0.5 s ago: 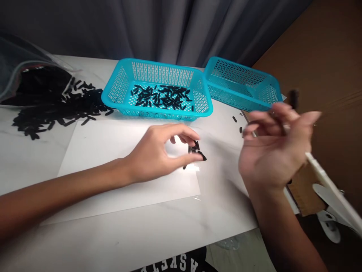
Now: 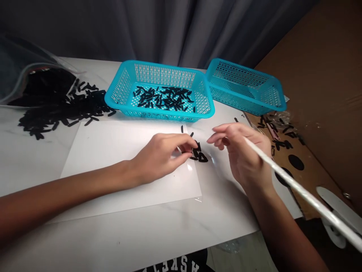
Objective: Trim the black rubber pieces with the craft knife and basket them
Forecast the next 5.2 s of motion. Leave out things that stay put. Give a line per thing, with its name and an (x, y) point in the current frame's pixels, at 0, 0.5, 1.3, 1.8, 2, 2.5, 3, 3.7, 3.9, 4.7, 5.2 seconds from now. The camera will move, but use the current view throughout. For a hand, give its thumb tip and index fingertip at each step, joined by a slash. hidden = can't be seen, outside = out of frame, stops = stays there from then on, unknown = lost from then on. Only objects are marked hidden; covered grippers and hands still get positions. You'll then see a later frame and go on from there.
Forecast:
craft knife with long white wrapped handle: (294, 184) (226, 188) (233, 189) (234, 190) (233, 188) (234, 188) (240, 194) (238, 192) (238, 192) (201, 170) (200, 163)
left hand: (189, 152)/(196, 151) (194, 143)/(194, 127) (193, 143)/(196, 142) (195, 144)/(196, 142) (195, 144)/(194, 142) (196, 146)/(195, 143) (197, 146)/(195, 142) (198, 147)/(196, 144) (199, 146)/(197, 144) (167, 101)/(165, 93) (176, 133)/(182, 129)
right hand: (223, 129)/(212, 131) (196, 147)/(197, 145) (199, 145)/(201, 143) (200, 147)/(202, 144) (200, 147)/(203, 144) (201, 147)/(205, 144) (200, 146)/(202, 146) (201, 147)/(204, 145) (201, 147)/(205, 145) (189, 152)/(189, 140) (196, 145)/(193, 141)

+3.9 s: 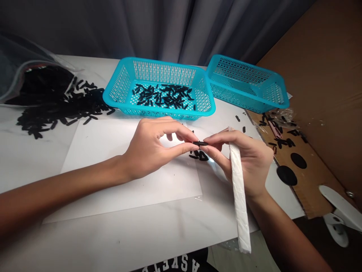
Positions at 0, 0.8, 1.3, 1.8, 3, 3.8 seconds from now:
craft knife with long white wrapped handle: (239, 191) (201, 169) (200, 161) (197, 166) (206, 173) (205, 167)
small black rubber piece: hidden hidden hidden (184, 142) (191, 139) hidden
left hand: (199, 145)/(197, 142) (166, 99)/(164, 90) (176, 131)/(182, 127) (182, 142)/(185, 141) (190, 144)/(189, 140) (187, 141)/(189, 137)
right hand: (201, 146)/(205, 144) (189, 151)/(189, 139) (196, 144)/(193, 139) (190, 146)/(188, 140) (196, 142)/(194, 140) (193, 147)/(195, 143)

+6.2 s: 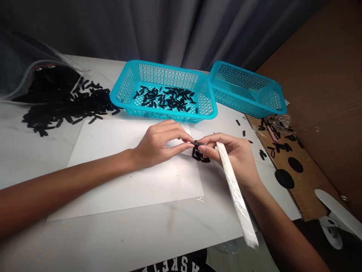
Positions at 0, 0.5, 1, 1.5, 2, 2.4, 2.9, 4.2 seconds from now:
craft knife with long white wrapped handle: (234, 189) (248, 190) (237, 187) (246, 192) (248, 193) (221, 175) (201, 163) (200, 165)
left hand: (195, 146)/(192, 144) (194, 146)/(192, 143) (195, 147)/(192, 144) (195, 147)/(191, 143) (195, 147)/(190, 144) (192, 147)/(191, 148) (192, 145)/(190, 147) (183, 133)/(187, 130)
right hand: (197, 147)/(198, 145) (204, 139)/(201, 141) (198, 145)/(199, 144) (202, 143)/(200, 143) (203, 142)/(200, 142) (201, 143)/(199, 142) (197, 149)/(196, 142) (199, 150)/(195, 143)

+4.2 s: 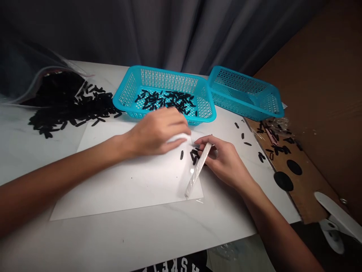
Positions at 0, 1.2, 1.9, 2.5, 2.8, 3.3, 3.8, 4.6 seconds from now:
craft knife with long white wrapped handle: (199, 167) (203, 173) (205, 173) (211, 184) (213, 186) (228, 196) (230, 197) (247, 208)
left hand: (183, 136)/(186, 133) (193, 148)/(196, 144) (192, 143)/(193, 143) (194, 143)/(194, 142) (195, 142)/(194, 143) (196, 141)/(194, 147) (198, 141)/(195, 147) (199, 141)/(195, 151)
right hand: (199, 152)/(195, 146) (198, 149)/(197, 146) (200, 147)/(200, 145) (204, 145)/(202, 145) (203, 146)/(202, 147) (206, 146)/(204, 154) stops

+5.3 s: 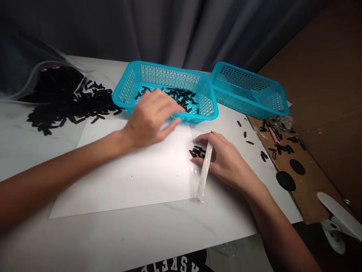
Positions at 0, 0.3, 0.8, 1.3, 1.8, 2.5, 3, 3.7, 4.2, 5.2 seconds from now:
craft knife with long white wrapped handle: (205, 168) (200, 169) (211, 172) (256, 157) (260, 152) (245, 176) (268, 166) (246, 181) (248, 182) (211, 198)
small black rubber piece: hidden (195, 150) (195, 143) (195, 144) (194, 147) (198, 144) (192, 138) (194, 138) (194, 138) (194, 145)
left hand: (179, 119)/(180, 112) (191, 154)/(190, 151) (193, 146)/(192, 144) (194, 144)/(191, 145) (193, 144)/(191, 147) (196, 145)/(196, 143) (189, 137)/(191, 141) (195, 137)/(193, 139) (195, 137)/(193, 138) (194, 143)/(192, 147)
right hand: (193, 158)/(195, 143) (197, 153)/(193, 148) (198, 145)/(196, 142) (206, 138)/(213, 148) (209, 141)/(210, 140) (208, 136)/(200, 139) (202, 143)/(207, 136) (197, 145)/(208, 155) (198, 145)/(207, 155) (199, 155)/(196, 163)

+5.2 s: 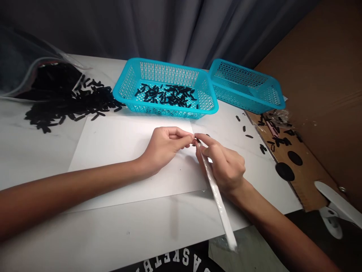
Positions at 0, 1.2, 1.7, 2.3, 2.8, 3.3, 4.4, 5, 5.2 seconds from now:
craft knife with long white wrapped handle: (214, 189) (232, 175) (236, 177) (236, 177) (322, 156) (239, 171) (249, 176) (250, 177) (254, 178)
small black rubber piece: (196, 138) (201, 132) (201, 132) (204, 135) hidden hidden hidden hidden hidden
left hand: (196, 137)/(195, 140) (199, 129)/(198, 135) (199, 129)/(198, 137) (202, 132)/(202, 137) (195, 150)/(193, 147) (196, 138)/(197, 138) (200, 137)/(198, 138) stops
right hand: (201, 148)/(198, 157) (203, 136)/(202, 134) (205, 135)/(203, 137) (204, 138)/(202, 137) (270, 101)/(246, 110) (202, 139)/(200, 137) (206, 135)/(205, 138) stops

